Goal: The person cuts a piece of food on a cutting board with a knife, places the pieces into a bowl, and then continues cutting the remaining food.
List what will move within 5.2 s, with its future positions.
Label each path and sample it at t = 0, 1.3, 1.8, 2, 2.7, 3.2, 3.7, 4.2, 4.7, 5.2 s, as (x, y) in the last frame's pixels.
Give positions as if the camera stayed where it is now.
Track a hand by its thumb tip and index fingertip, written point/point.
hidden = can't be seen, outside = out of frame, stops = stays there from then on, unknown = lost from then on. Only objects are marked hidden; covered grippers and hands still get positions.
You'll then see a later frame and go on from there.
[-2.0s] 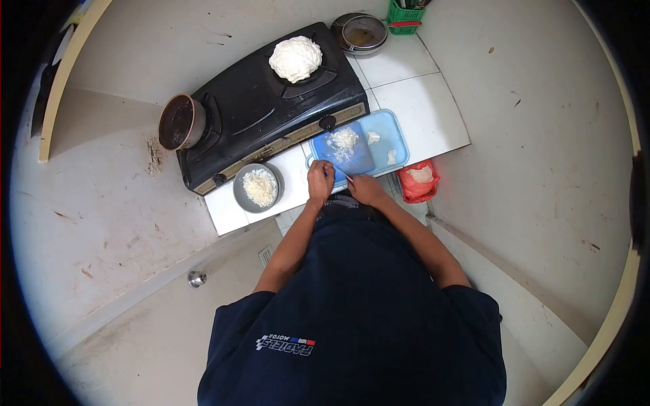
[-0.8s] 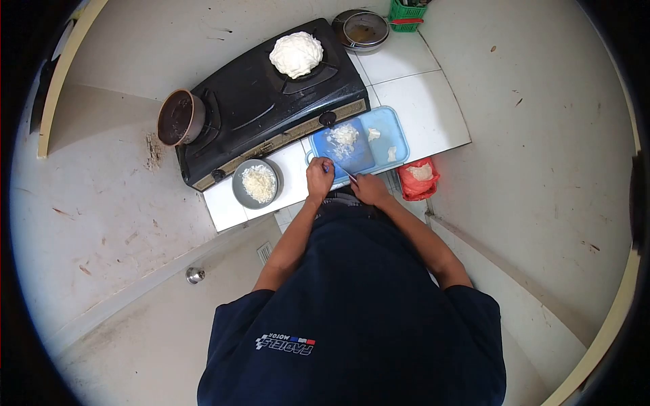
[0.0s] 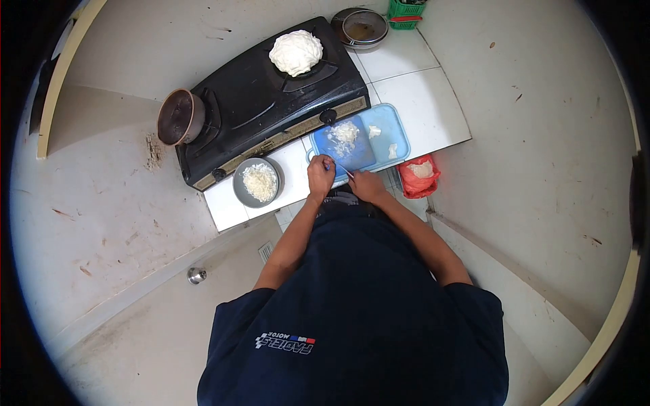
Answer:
knife with red handle: (346, 171) (353, 169) (350, 169) (350, 153) (365, 159) (356, 159) (378, 177) (416, 202) (406, 186) (366, 159)
small white cabbage piece: (393, 150) (393, 150) (393, 150) (393, 150) (393, 150) (393, 150) (393, 150) (382, 151) (370, 151) (331, 155)
left hand: (330, 161)/(330, 160) (333, 162)/(328, 161) (326, 165)/(325, 163) (323, 167)/(322, 162) (330, 160)/(344, 137) (344, 175)/(358, 146) (351, 152)/(357, 130) (392, 152)/(402, 142) (365, 154)/(366, 149) (330, 163)/(328, 153)
right hand: (349, 181)/(357, 180) (358, 180)/(366, 176) (352, 176)/(361, 177) (352, 164)/(362, 165) (370, 173)/(378, 170) (361, 157)/(354, 173) (381, 179)/(373, 194) (417, 205)/(404, 213) (406, 189)/(396, 201) (366, 170)/(368, 187)

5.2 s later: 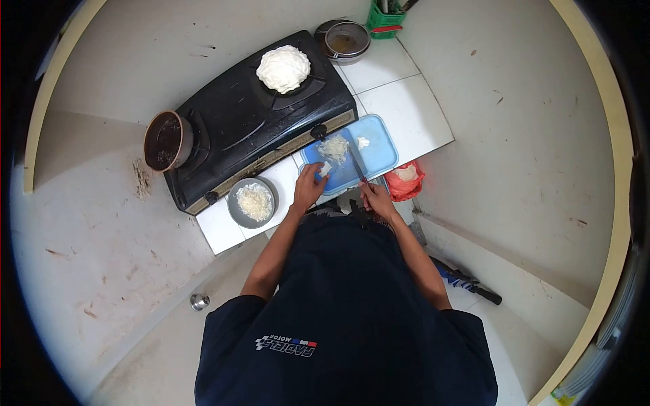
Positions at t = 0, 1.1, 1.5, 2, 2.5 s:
knife with red handle: (360, 171) (349, 185) (348, 188) (347, 187) (341, 183)
right hand: (360, 182)/(363, 197) (353, 197)/(357, 195) (350, 199)/(357, 199) (348, 198)/(357, 196) (342, 194)/(351, 194)

